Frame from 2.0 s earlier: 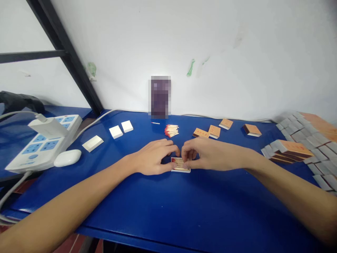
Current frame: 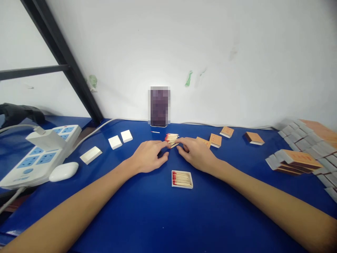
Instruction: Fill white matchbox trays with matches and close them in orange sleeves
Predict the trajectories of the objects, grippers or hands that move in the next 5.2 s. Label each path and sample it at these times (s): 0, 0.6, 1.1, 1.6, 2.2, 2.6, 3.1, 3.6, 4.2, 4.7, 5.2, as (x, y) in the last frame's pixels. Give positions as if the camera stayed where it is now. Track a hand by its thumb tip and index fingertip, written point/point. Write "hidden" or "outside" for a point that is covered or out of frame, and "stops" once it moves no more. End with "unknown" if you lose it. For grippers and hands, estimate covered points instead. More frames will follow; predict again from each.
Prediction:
bunch of red-tipped matches: (173, 144) (173, 146) (173, 146) (171, 152) stops
left hand: (167, 152)/(171, 148) (167, 152)/(172, 144) (167, 152)/(172, 143) (167, 152)/(170, 148) (165, 153)/(168, 153) (166, 153)/(168, 149) (164, 155)/(168, 152) (163, 156)/(168, 154) (163, 156)/(171, 149) (163, 156)/(174, 147) (163, 155)/(172, 145)
right hand: (178, 146)/(174, 144) (179, 147)/(174, 144) (180, 146)/(173, 143) (180, 147)/(174, 146) (176, 153)/(173, 155) (178, 151)/(176, 153) (179, 152)/(178, 154) (180, 153)/(175, 156) (177, 149)/(177, 153) stops

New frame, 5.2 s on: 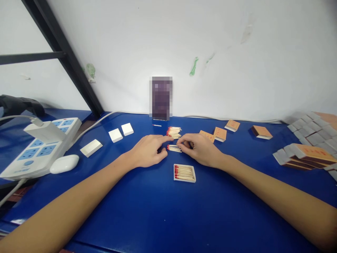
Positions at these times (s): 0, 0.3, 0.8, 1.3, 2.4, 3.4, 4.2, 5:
white matchbox tray: (184, 173) (184, 173) (184, 173) (184, 173) (185, 170) (186, 169) (186, 164) (179, 154)
orange matchbox sleeve: (207, 136) (207, 136) (207, 136) (207, 136) (207, 136) (207, 136) (206, 137) (195, 152)
bunch of red-tipped matches: (174, 148) (175, 149) (173, 147) (175, 151) (183, 168) (186, 168) (186, 164) (179, 153)
left hand: (164, 149)/(174, 139) (163, 150)/(174, 143) (172, 149)/(172, 148) (172, 150)/(169, 151) (178, 169)/(177, 162) (183, 178)/(181, 166) (182, 172)/(184, 165) (178, 162)/(181, 149)
right hand: (180, 145)/(180, 149) (179, 146)/(179, 150) (179, 149)/(176, 152) (180, 151)/(182, 158) (192, 165)/(199, 173) (190, 163)/(193, 169) (209, 139)/(203, 129) (197, 160)/(178, 140)

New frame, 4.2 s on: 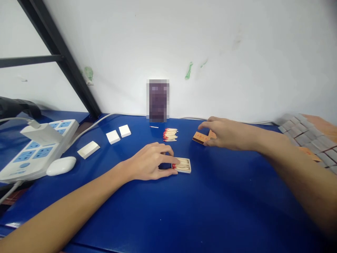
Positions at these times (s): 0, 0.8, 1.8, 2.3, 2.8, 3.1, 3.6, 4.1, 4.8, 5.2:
white matchbox tray: (182, 165) (175, 155) (169, 167) (198, 145) hidden hidden hidden hidden hidden hidden
orange matchbox sleeve: (201, 138) (190, 153) (175, 164) (209, 144) (305, 141) (306, 145) hidden hidden hidden hidden
white matchbox tray: (125, 131) (125, 131) (125, 131) (125, 131) (135, 139) (143, 145) (158, 156) (164, 159) (169, 166) (173, 162)
bunch of red-tipped matches: (182, 164) (175, 154) hidden hidden hidden hidden hidden hidden hidden hidden
left hand: (177, 172)/(179, 165) (174, 163)/(176, 150) (177, 184)/(167, 162) (166, 149)/(174, 138) (137, 131)/(131, 129) (142, 135)/(144, 127) (170, 161)/(171, 153) (181, 165)/(175, 159) (175, 158)/(182, 163) (169, 160)/(180, 157)
right hand: (203, 140)/(198, 131) (192, 160)/(174, 142) (178, 175)/(173, 163) (213, 154)/(188, 132) (310, 146)/(289, 140) (316, 149)/(284, 136) (219, 141)/(209, 129) (190, 138)/(183, 133) (176, 140)/(176, 141) (174, 141)/(175, 143)

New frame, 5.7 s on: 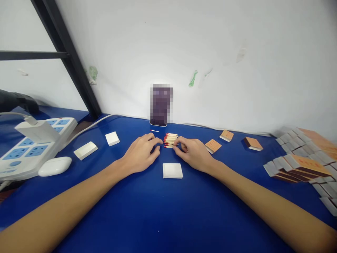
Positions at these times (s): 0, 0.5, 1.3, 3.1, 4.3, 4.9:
bunch of red-tipped matches: (170, 145) (170, 146) (171, 151) stops
left hand: (159, 146)/(163, 144) (161, 150)/(166, 148) (167, 152)/(166, 153) (228, 209)/(236, 217) (165, 146)/(166, 147) (161, 145)/(165, 145)

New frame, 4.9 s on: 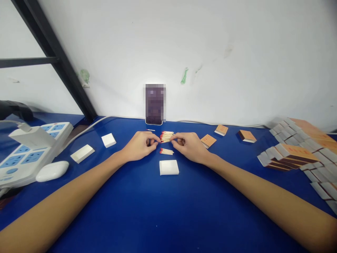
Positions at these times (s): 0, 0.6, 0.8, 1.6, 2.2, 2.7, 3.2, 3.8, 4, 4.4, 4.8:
bunch of red-tipped matches: (166, 151) (166, 151) (167, 150) (166, 151) (167, 150) (167, 149) (166, 150) (167, 150) (167, 150) (167, 150) (170, 165)
left hand: (156, 144)/(161, 144) (156, 145)/(163, 145) (156, 145)/(163, 146) (156, 144)/(163, 142) (157, 145)/(165, 145) (165, 154)/(165, 147) (164, 151)/(163, 151) (164, 151)/(159, 151) (164, 151)/(159, 152) (163, 151)/(159, 153) (167, 166)/(161, 170)
right hand: (173, 142)/(169, 143) (173, 145)/(168, 146) (173, 145)/(169, 147) (172, 144)/(169, 145) (173, 146)/(171, 148) (169, 152)/(171, 151) (171, 151)/(173, 156) (171, 151)/(173, 152) (170, 151)/(173, 152) (171, 152)/(175, 154) (173, 169)/(184, 170)

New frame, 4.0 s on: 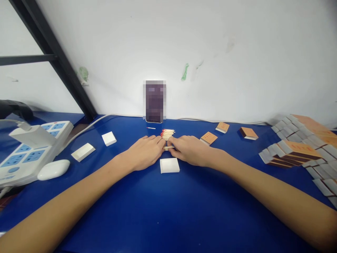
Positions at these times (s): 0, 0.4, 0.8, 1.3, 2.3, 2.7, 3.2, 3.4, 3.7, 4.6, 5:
bunch of red-tipped matches: (168, 148) (168, 148) (171, 163) (170, 167) stops
left hand: (165, 149)/(160, 150) (164, 148)/(160, 151) (168, 164)/(162, 168) (163, 174)/(161, 171) (170, 174)/(166, 168) (171, 175)/(165, 165) (159, 137)/(154, 142) (159, 144)/(152, 149) (159, 144)/(156, 146) (159, 145)/(163, 141) (160, 145)/(164, 140)
right hand: (171, 149)/(174, 150) (171, 150)/(175, 152) (174, 166)/(186, 168) (175, 169)/(185, 173) (176, 167)/(181, 175) (176, 146)/(175, 152) (171, 141)/(169, 142) (171, 142)/(169, 143) (172, 142)/(170, 144) (172, 143)/(169, 143) (172, 142)/(168, 141)

